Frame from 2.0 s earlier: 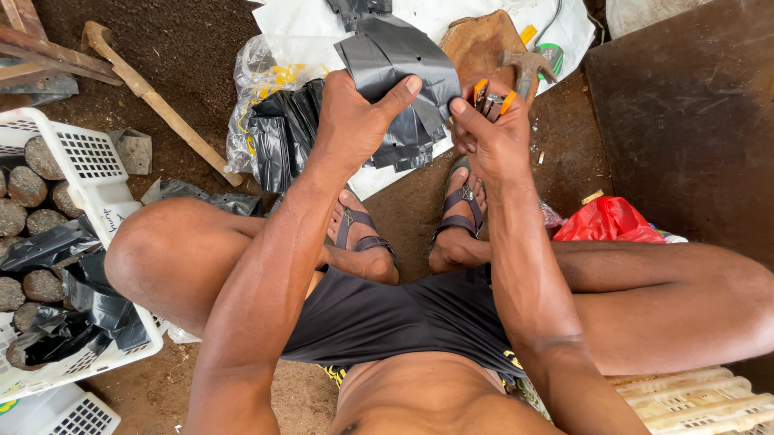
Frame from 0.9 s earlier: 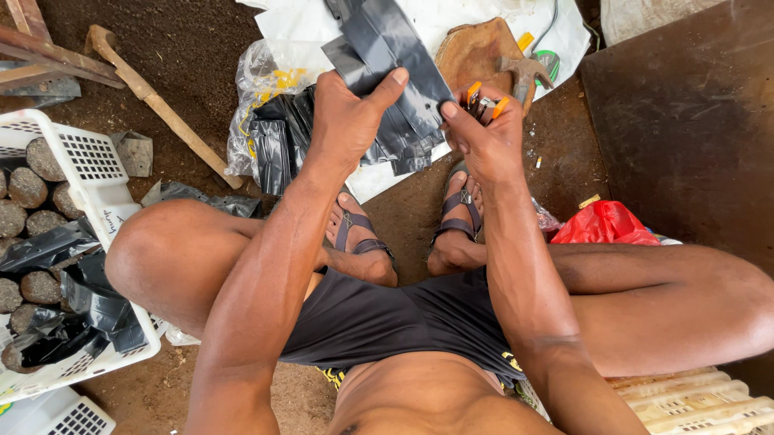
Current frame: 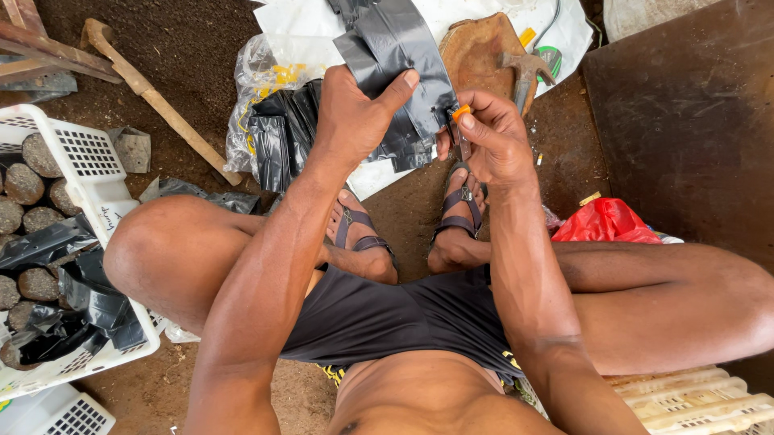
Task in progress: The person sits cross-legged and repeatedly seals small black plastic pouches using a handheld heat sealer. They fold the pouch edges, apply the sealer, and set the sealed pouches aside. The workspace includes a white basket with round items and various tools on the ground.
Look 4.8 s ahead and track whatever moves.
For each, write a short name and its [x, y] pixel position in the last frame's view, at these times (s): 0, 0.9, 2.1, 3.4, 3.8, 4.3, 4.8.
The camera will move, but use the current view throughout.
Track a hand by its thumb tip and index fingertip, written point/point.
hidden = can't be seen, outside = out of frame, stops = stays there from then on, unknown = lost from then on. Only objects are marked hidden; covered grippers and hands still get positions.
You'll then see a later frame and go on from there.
stack of black plastic pouches: [399, 54] [401, 62] [404, 64] [405, 65] [407, 69] [385, 87] [400, 49]
small orange-handled hand tool: [460, 121] [465, 124] [484, 107] [458, 119] [475, 100] [472, 109] [488, 92]
left hand: [414, 77]/[410, 77] [416, 84]/[410, 88] [421, 86]/[420, 97] [426, 88]/[415, 103] [427, 90]/[412, 110] [373, 64]/[394, 18] [414, 85]/outside
right hand: [464, 116]/[448, 105] [462, 118]/[450, 106] [445, 103]/[452, 105] [465, 109]/[450, 104] [470, 105]/[457, 102] [445, 99]/[451, 105] [468, 76]/[458, 79]

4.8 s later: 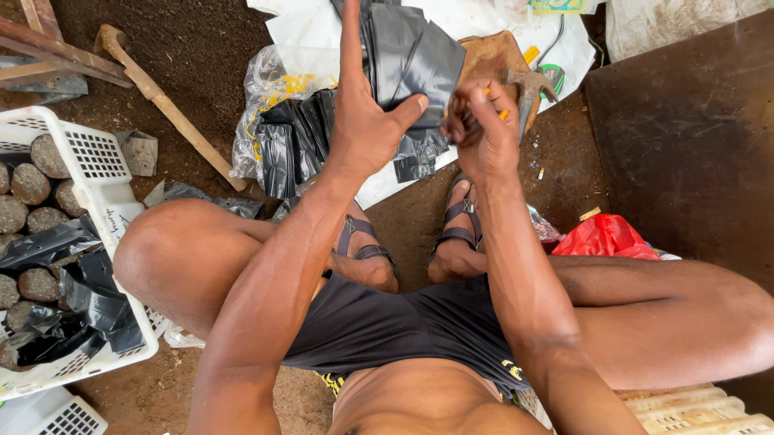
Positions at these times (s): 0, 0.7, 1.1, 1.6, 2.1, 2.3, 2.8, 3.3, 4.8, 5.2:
stack of black plastic pouches: [411, 63] [426, 88] [428, 99] [431, 91] [440, 104] [442, 100] [430, 101] [436, 104] [437, 121] [454, 117]
small orange-handled hand tool: [493, 106] [505, 121] [489, 122] [498, 122] [494, 129] [495, 131] [484, 127] [492, 134] [487, 128] [493, 122]
left hand: [422, 98]/[354, 6] [432, 112]/[389, 41] [431, 116]/[413, 69] [435, 114]/[397, 51] [420, 106]/[394, 48] [426, 108]/[391, 36] [411, 99]/[382, 52] [424, 100]/[387, 55] [367, 132]/[345, 121] [451, 140]/[463, 149]
right hand: [475, 91]/[465, 93] [466, 103]/[480, 86] [449, 112]/[460, 111] [464, 110]/[473, 97] [454, 112]/[468, 98] [456, 116]/[466, 100] [454, 115]/[458, 108] [451, 117]/[460, 98] [445, 116]/[449, 108] [452, 112]/[457, 104]

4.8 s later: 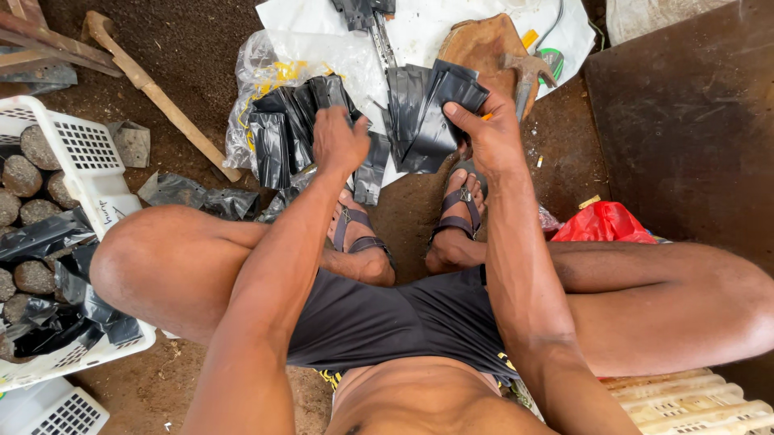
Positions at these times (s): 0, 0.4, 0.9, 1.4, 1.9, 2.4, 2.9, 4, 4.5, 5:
stack of black plastic pouches: [435, 109] [452, 104] [433, 65] [436, 80] [452, 87] [449, 91] [452, 100] [459, 104] [453, 104] [470, 105]
small orange-handled hand tool: [486, 116] [493, 110] [477, 127] [491, 113] [502, 124] [503, 130] [503, 118] stops
left hand: [365, 121]/[343, 109] [450, 129]/[461, 138] [431, 89]/[436, 92] [432, 97]/[398, 41] [451, 127]/[433, 44] [446, 110]/[432, 54] [440, 97]/[436, 71] [446, 110]/[449, 90] [450, 111]/[456, 91] [451, 113]/[457, 93]
right hand: [444, 103]/[448, 96] [451, 100]/[455, 91] [427, 130]/[449, 111] [442, 115]/[461, 99] [451, 114]/[463, 100] [457, 115]/[462, 94] [463, 109]/[469, 107] [470, 102]/[476, 105] [463, 108]/[473, 101] [490, 93]/[494, 96]

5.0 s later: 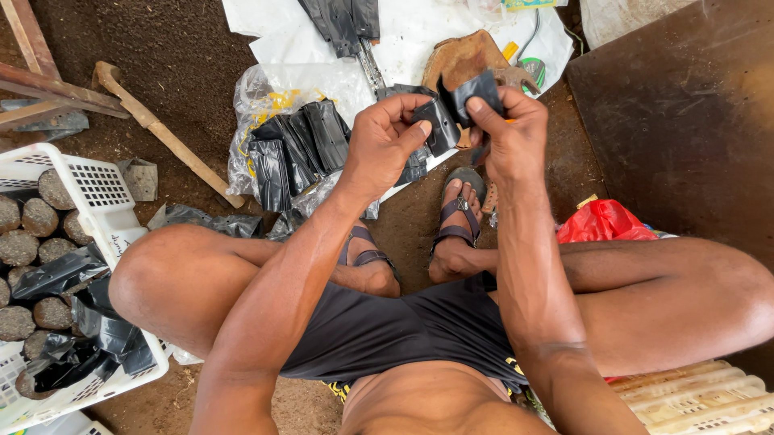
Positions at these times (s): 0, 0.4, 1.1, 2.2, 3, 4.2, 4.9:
stack of black plastic pouches: [450, 115] [432, 108] [434, 113] [439, 114] [445, 109] [440, 112] [442, 115]
small orange-handled hand tool: [484, 124] [485, 127] [473, 129] [475, 133] [472, 147] hidden [467, 155]
right hand: [468, 102]/[472, 105] [440, 123]/[449, 118] [433, 146]/[447, 116] [444, 125]/[450, 116] [456, 121]/[455, 119] [440, 124]/[448, 126] [447, 126]/[450, 122]

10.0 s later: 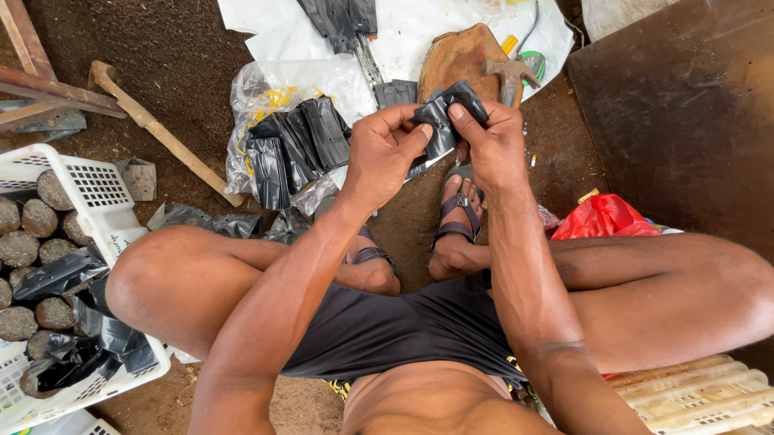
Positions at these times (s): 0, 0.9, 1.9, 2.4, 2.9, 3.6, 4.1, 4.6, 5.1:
stack of black plastic pouches: [447, 115] [446, 116] [445, 114] [439, 112] [441, 112] [437, 118] [427, 124] [431, 118] [439, 115]
left hand: [430, 128]/[435, 117] [436, 125]/[429, 129] [427, 121]/[425, 120] [415, 128]/[413, 72] [419, 125]/[426, 115] [423, 113]/[428, 118] [421, 109]/[420, 117] [430, 127]/[423, 110] [431, 130]/[424, 107]
right hand: [451, 110]/[450, 125] [436, 140]/[441, 125] [457, 111]/[449, 127] [446, 108]/[440, 107] [444, 111]/[440, 121] [444, 116]/[438, 124] [447, 124]/[438, 145] [448, 120]/[435, 135] [450, 128]/[438, 128]

